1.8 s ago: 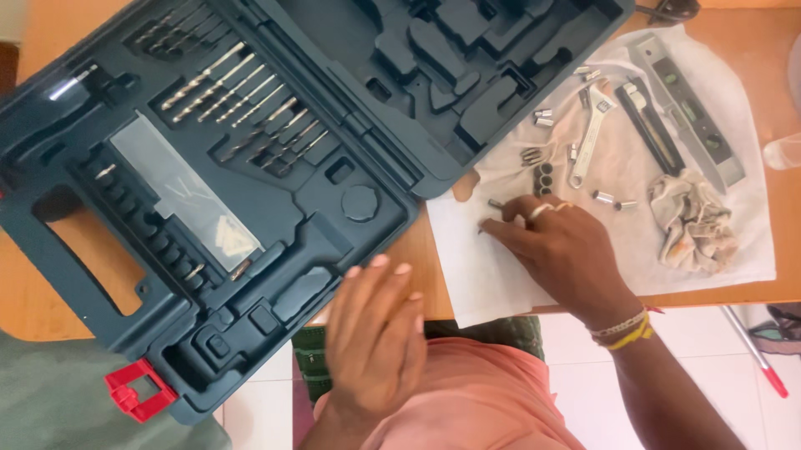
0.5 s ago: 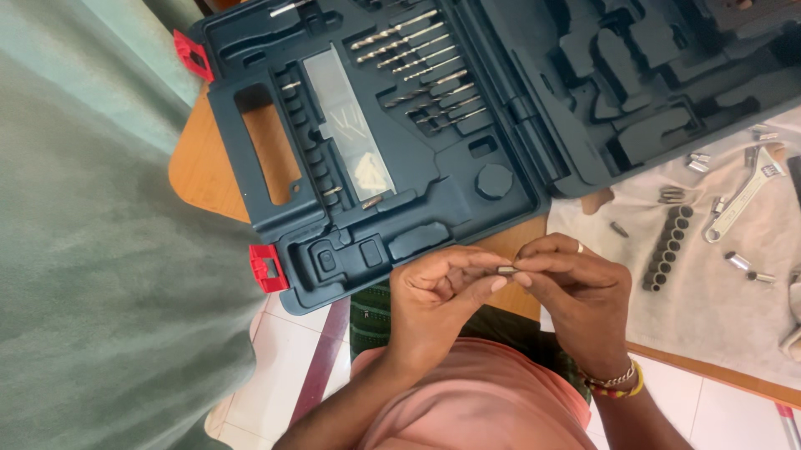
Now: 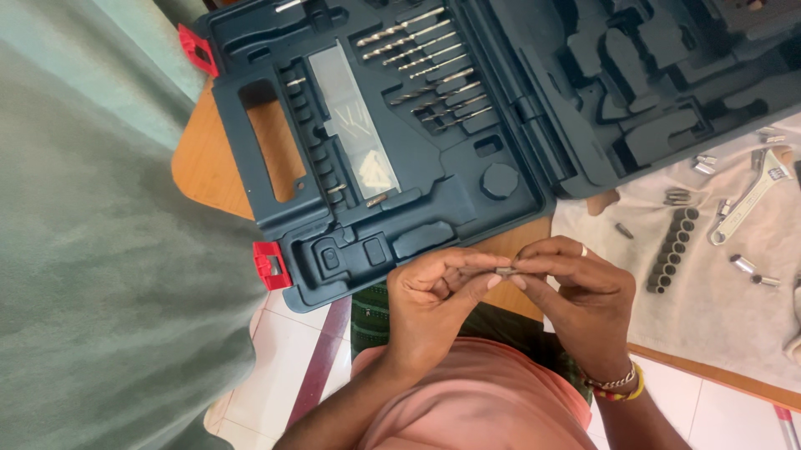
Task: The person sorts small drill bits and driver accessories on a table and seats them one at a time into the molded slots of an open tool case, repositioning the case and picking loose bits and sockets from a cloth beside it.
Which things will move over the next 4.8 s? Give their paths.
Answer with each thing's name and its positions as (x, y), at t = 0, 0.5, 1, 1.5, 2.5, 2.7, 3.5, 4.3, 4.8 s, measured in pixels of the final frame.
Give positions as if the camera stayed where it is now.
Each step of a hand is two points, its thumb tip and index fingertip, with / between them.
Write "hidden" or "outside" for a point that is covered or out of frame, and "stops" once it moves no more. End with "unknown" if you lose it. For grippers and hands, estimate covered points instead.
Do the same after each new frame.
small silver screwdriver bit: (504, 270) (497, 272) (489, 272) (460, 220) (317, 93) (319, 91) (301, 80) (325, 134) (314, 109)
left hand: (493, 278)/(497, 260) (483, 275)/(481, 254) (478, 276)/(473, 258) (360, 256)/(329, 236) (317, 213)/(291, 200) (318, 212)/(292, 201) (315, 209)/(292, 202) stops
right hand: (518, 280)/(521, 262) (507, 281)/(515, 268) (496, 290)/(503, 269) (479, 232)/(468, 214) (331, 92)/(324, 87) (331, 93)/(323, 87) (312, 79)/(311, 71) (335, 132)/(338, 126) (328, 110)/(328, 102)

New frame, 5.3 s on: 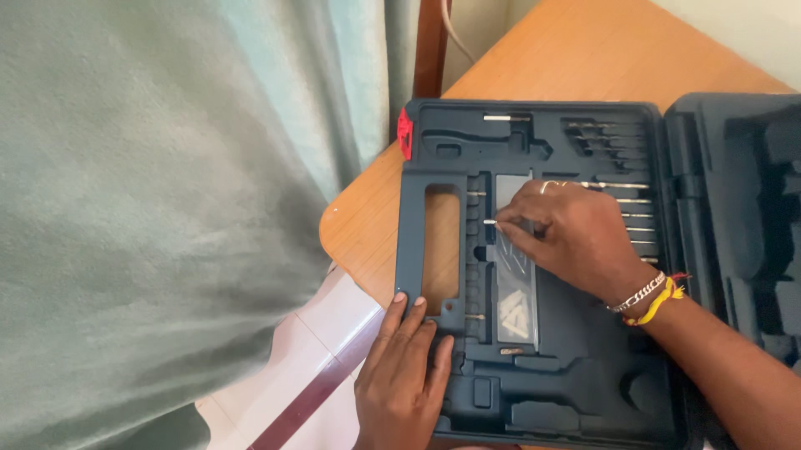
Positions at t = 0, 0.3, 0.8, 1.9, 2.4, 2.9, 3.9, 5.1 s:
small silver screwdriver bit: (492, 222) (483, 238) stops
left hand: (445, 341)/(428, 324) (446, 341)/(428, 324) (446, 341)/(429, 325) (448, 346)/(431, 330) (448, 346)/(431, 331) (448, 348)/(430, 332) (466, 369)/(456, 360) outside
right hand: (504, 231)/(505, 222) (494, 246)/(498, 240) (487, 242)/(489, 238) (486, 239)/(492, 239) (489, 250)/(491, 241) (486, 241)/(491, 242) outside outside

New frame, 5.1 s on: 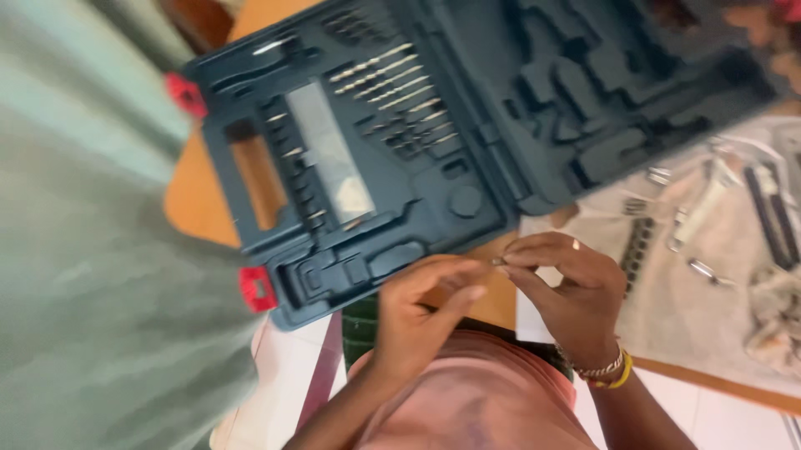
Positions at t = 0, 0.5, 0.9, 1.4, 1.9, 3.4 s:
small dark metal screwdriver bit: (498, 261) (458, 269) (457, 271) (451, 270) (360, 239) (298, 223)
left hand: (480, 289)/(477, 265) (453, 277)/(454, 264) (448, 279)/(453, 267) (443, 276)/(446, 264) (268, 279)/(230, 265) (263, 249)/(254, 235)
right hand: (504, 266)/(511, 256) (462, 274)/(472, 254) (466, 275)/(470, 258) (458, 279)/(464, 257) (378, 237)/(369, 231) (310, 222)/(307, 217)

